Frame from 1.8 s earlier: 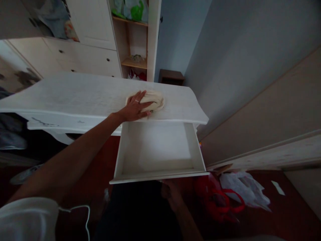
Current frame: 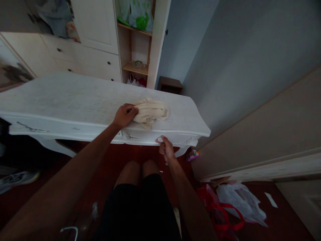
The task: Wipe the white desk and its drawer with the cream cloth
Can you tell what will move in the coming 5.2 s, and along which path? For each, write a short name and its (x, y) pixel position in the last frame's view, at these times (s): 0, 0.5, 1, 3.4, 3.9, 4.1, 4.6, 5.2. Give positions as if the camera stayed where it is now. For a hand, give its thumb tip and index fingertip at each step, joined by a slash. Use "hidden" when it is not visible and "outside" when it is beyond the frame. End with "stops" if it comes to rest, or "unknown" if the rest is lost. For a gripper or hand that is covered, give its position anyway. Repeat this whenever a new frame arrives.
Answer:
cream cloth: (149, 112) (149, 112) (153, 112) (124, 140) (154, 143) (165, 144) (189, 146) (150, 122)
left hand: (137, 109)/(136, 113) (142, 112)/(134, 101) (150, 123)/(145, 112) (122, 139)/(117, 133) unknown
right hand: (162, 136)/(157, 141) (162, 133)/(159, 140) (192, 117)/(189, 122) (194, 114)/(192, 118) (193, 115)/(191, 118) (193, 115)/(191, 119) (194, 114)/(193, 118) (196, 114)/(194, 118)

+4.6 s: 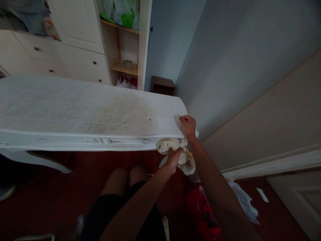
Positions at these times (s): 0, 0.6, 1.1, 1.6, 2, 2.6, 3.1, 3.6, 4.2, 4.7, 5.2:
cream cloth: (176, 151) (125, 130) (143, 112) (140, 119) (142, 118) (135, 116) stops
white desk drawer: (145, 143) (145, 143) (145, 143) (145, 143) (145, 143) (145, 143) (145, 143) (145, 143) (145, 143) (146, 145) (144, 156)
left hand: (185, 151)/(184, 146) (136, 143)/(134, 131) (145, 116)/(144, 114) (134, 107)/(128, 96) (135, 109)/(134, 105) (90, 105)/(93, 105) (88, 105)/(91, 104) (87, 105)/(90, 103) (137, 149)/(140, 150) (145, 143)/(148, 147) (146, 172)/(151, 178)

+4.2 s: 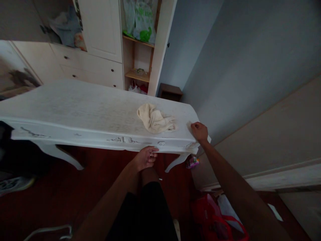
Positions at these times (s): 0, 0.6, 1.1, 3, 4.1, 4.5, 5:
cream cloth: (154, 119) (154, 119) (154, 119) (147, 160) (179, 156) (169, 154) (141, 150)
white desk drawer: (160, 144) (161, 146) (161, 156) hidden (157, 172) (154, 172) (161, 173)
left hand: (156, 148)/(158, 150) (162, 144)/(165, 148) (166, 169)/(168, 176) unknown
right hand: (192, 124)/(191, 127) (192, 125)/(191, 126) (192, 125)/(191, 126) (148, 161)/(145, 150) (178, 152)/(181, 141) (163, 150)/(165, 141) (130, 155)/(129, 142)

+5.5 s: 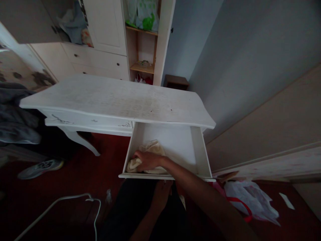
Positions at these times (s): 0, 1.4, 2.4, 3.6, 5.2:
cream cloth: (147, 159) (189, 150) (155, 142) (171, 151) (165, 140)
white desk drawer: (168, 151) (166, 152) (168, 153) (160, 157) (160, 157)
left hand: (170, 178)/(170, 190) (172, 176)/(174, 184) (171, 177)/(176, 187) (172, 178)/(174, 192) (171, 178)/(174, 193)
right hand: (138, 172)/(132, 159) (186, 140)/(186, 135) (140, 133)/(138, 124) (176, 158)/(169, 155) (163, 137)/(165, 129)

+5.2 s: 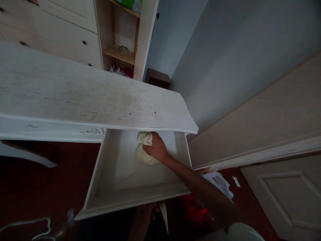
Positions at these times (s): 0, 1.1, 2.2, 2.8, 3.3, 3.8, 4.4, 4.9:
cream cloth: (146, 149) (152, 178) (174, 143) (121, 148) (117, 197) (172, 208) (177, 169) (173, 167)
white desk drawer: (140, 169) (150, 164) (148, 164) (152, 167) (147, 167) (142, 166) stops
right hand: (145, 145)/(147, 135) (147, 188)/(139, 191) (169, 152)/(166, 153) (118, 148)/(110, 134) outside/(88, 238) (174, 232)/(163, 219) (176, 169)/(170, 161) (172, 164)/(171, 157)

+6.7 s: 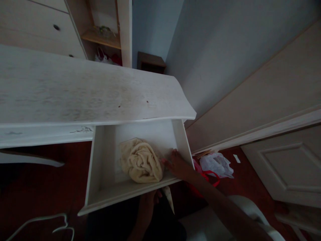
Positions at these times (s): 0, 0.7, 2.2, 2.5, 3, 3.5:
cream cloth: (142, 161) (142, 161) (142, 161) (142, 161) (135, 166) (137, 165)
right hand: (163, 163)/(167, 152) (159, 156)/(163, 141) (175, 152)/(169, 147) (165, 159)/(161, 149) (139, 161)/(135, 150) (167, 141)/(168, 143)

